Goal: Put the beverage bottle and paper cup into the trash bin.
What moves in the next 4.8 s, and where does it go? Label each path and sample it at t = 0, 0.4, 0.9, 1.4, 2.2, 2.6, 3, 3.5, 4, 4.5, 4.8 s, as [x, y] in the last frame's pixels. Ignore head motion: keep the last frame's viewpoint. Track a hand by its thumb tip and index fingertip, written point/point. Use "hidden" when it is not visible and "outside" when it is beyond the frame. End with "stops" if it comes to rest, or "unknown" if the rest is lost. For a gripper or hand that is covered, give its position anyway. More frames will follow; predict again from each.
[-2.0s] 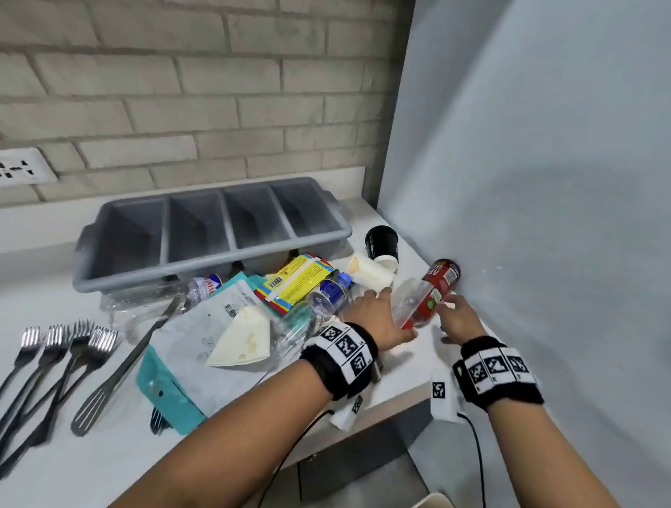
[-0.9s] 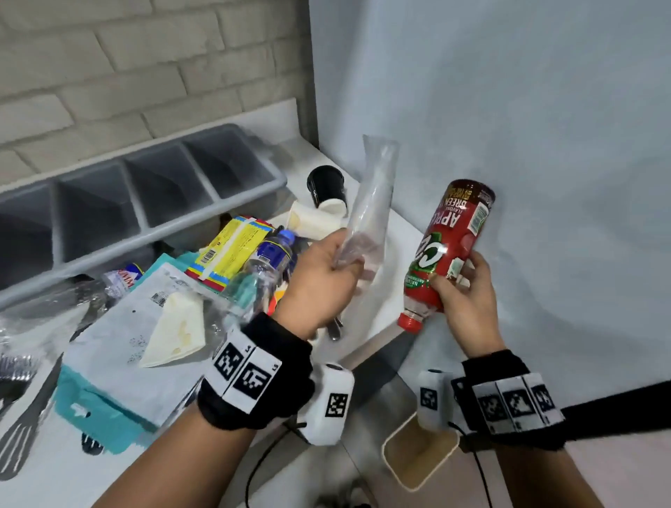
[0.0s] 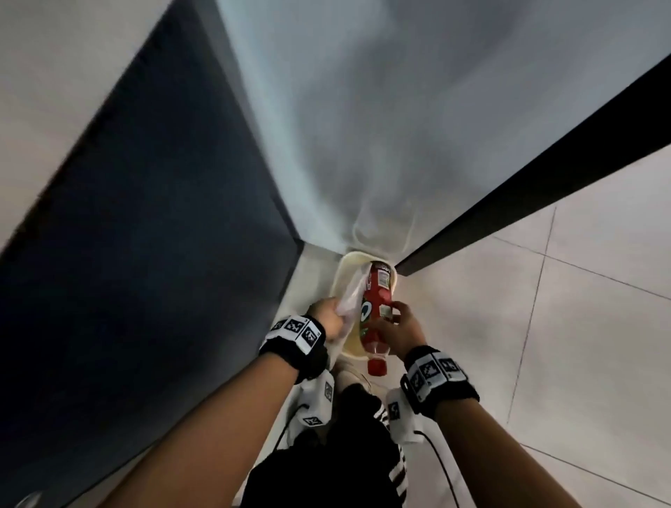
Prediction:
red beverage bottle: [376, 312] [369, 300] [353, 304] stops
crushed clear plastic cup: [350, 302] [350, 288] hidden hidden hidden hidden hidden hidden hidden hidden hidden
white paper cup: hidden hidden hidden hidden hidden outside outside outside outside [398, 284] [380, 301]
flattened cream paper cup: hidden hidden hidden hidden hidden hidden hidden hidden hidden [331, 288] [351, 317]
flattened red patterned paper cup: hidden hidden hidden hidden hidden hidden hidden hidden hidden [289, 263] [330, 292]
left hand: [346, 320]/[350, 317] [356, 307]/[347, 287] [338, 285]/[345, 265] unknown
right hand: [371, 322]/[387, 305] [368, 300]/[384, 290] [381, 308]/[375, 296] unknown

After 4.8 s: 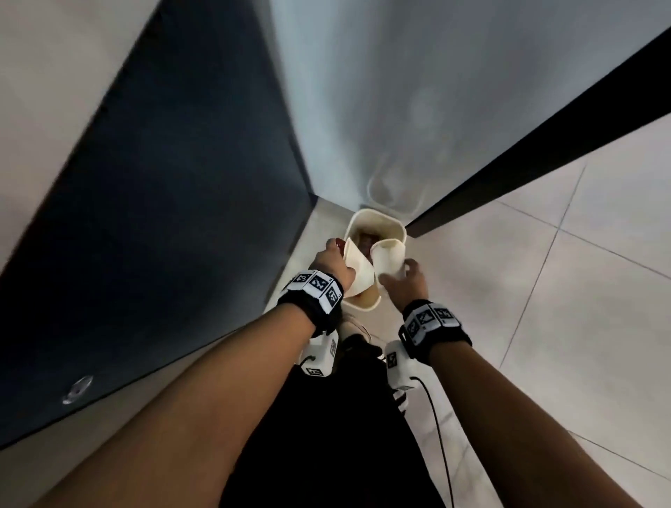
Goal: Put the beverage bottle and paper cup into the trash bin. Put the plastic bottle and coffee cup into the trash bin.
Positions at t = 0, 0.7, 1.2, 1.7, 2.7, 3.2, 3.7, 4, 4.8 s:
white paper cup: [388, 258] [376, 250] stops
flattened red patterned paper cup: [341, 244] [346, 291] [346, 291] [346, 291] hidden hidden hidden hidden hidden
clear bottle with blue label: hidden hidden hidden hidden hidden hidden [295, 226] [360, 288] [354, 257]
black coffee cup: hidden hidden hidden hidden hidden hidden [455, 188] [452, 283] [379, 254]
left hand: [349, 270]/[335, 246] [360, 258]/[361, 254] [281, 97]/[285, 103] unknown
right hand: [380, 279]/[402, 263] [400, 255]/[408, 244] [376, 182]/[365, 156] unknown

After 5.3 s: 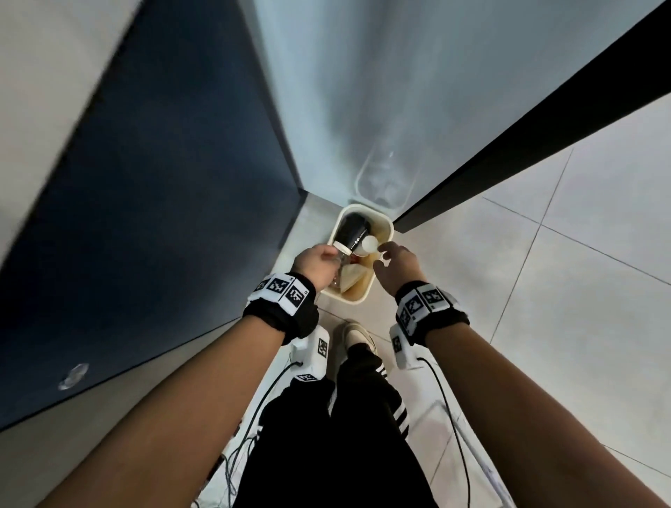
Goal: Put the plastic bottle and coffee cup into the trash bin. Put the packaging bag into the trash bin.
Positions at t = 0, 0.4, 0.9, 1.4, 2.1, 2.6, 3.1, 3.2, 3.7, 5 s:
teal and white packaging bags: outside outside outside outside outside outside hidden hidden [229, 174] [365, 236]
yellow snack packet: hidden hidden hidden hidden outside outside hidden hidden [483, 79] [356, 262]
left hand: [337, 259]/[339, 251] [198, 196]/[218, 156] unknown
right hand: [379, 259]/[378, 247] [328, 178]/[310, 164] unknown

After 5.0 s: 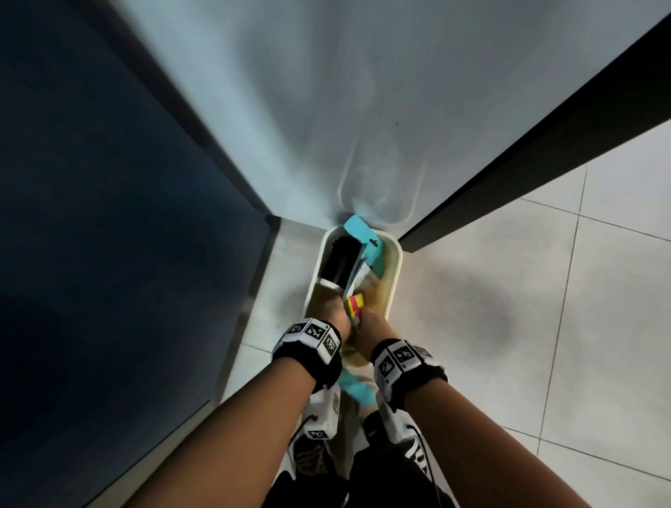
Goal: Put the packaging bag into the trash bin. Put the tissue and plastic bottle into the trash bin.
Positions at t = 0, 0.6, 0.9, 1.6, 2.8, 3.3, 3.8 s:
teal and white packaging bags: [362, 267] [336, 284] stops
left hand: [344, 312]/[337, 308] [323, 299]/[310, 278] [301, 265]/[298, 223] unknown
right hand: [346, 335]/[359, 317] [383, 334]/[386, 308] [400, 311]/[378, 268] unknown

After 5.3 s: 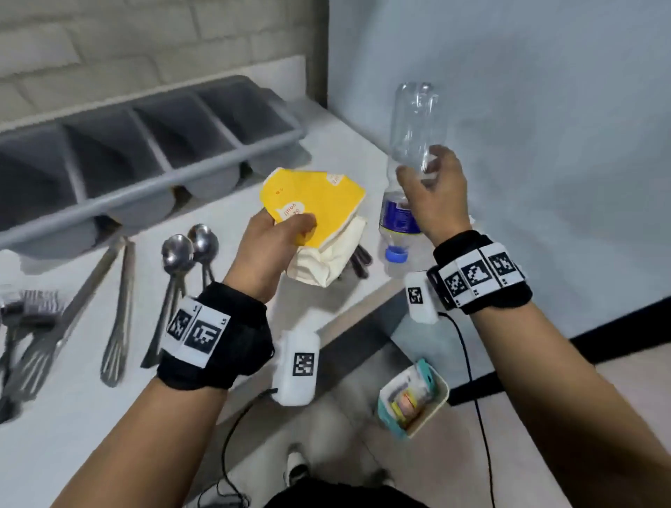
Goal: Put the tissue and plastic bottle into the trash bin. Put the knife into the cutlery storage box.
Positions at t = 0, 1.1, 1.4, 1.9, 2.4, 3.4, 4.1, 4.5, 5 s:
white tissue paper: [325, 258] [415, 381] [410, 392] [404, 396] [397, 400] stops
flattened yellow paper cup: [312, 202] [419, 382] [415, 393] stops
clear bottle with blue, white and red label: [410, 173] [440, 395] [422, 408] stops
bunch of steel table knives: [323, 206] [323, 206] [323, 206] [323, 206] [323, 206] [325, 220] [327, 215] [323, 214] [321, 207]
left hand: [311, 218]/[316, 214] [417, 388]/[414, 389] [414, 397]/[413, 393] [425, 379]/[423, 374] [469, 311]/[467, 305] [321, 238]/[288, 238] [296, 247]/[284, 243] [288, 256]/[278, 249] [285, 241]/[278, 241]
right hand: [397, 165]/[423, 147] [436, 392]/[453, 394] [423, 402]/[438, 404] [446, 394]/[450, 388] [474, 332]/[470, 323] [323, 261]/[350, 237] [335, 260]/[353, 237] [331, 261]/[346, 251] [340, 239]/[345, 234]

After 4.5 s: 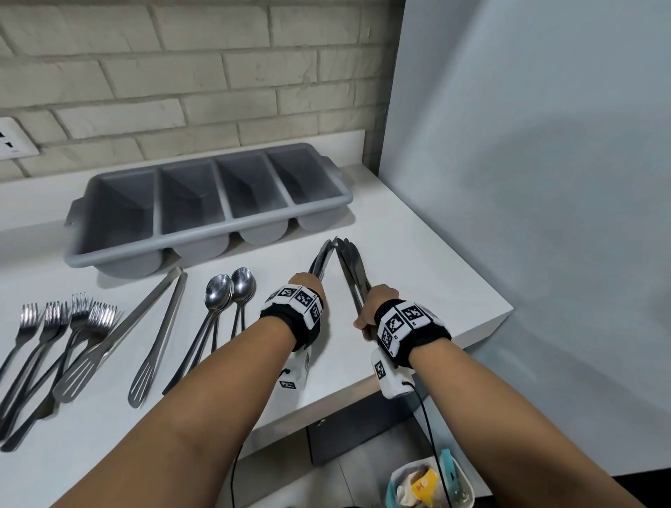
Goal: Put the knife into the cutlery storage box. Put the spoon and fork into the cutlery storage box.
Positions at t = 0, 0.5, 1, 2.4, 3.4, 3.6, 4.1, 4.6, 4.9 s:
bunch of steel table knives: [321, 264] [321, 266] [312, 261] [100, 216] [113, 222] [114, 228] stops
bunch of steel table knives: [354, 274] [353, 267] [357, 265] [123, 199] [125, 219] [127, 225] stops
bunch of steel spoons: [217, 319] [217, 319] [217, 319] [217, 319] [217, 319] [217, 319] [217, 319] [229, 315] [237, 303]
left hand: [315, 309]/[307, 300] [314, 294]/[309, 292] [301, 291]/[297, 292] [115, 208]/[118, 218] [122, 220]/[133, 225] [112, 212]/[122, 204] [161, 314]/[138, 300] [164, 373]/[121, 337] [170, 371]/[122, 345]
right hand: [353, 324]/[370, 315] [366, 303]/[372, 297] [366, 301]/[372, 300] [136, 230]/[122, 231] [128, 220]/[130, 225] [138, 214]/[133, 210] [201, 282]/[232, 277] [166, 371]/[222, 350] [219, 340]/[234, 327]

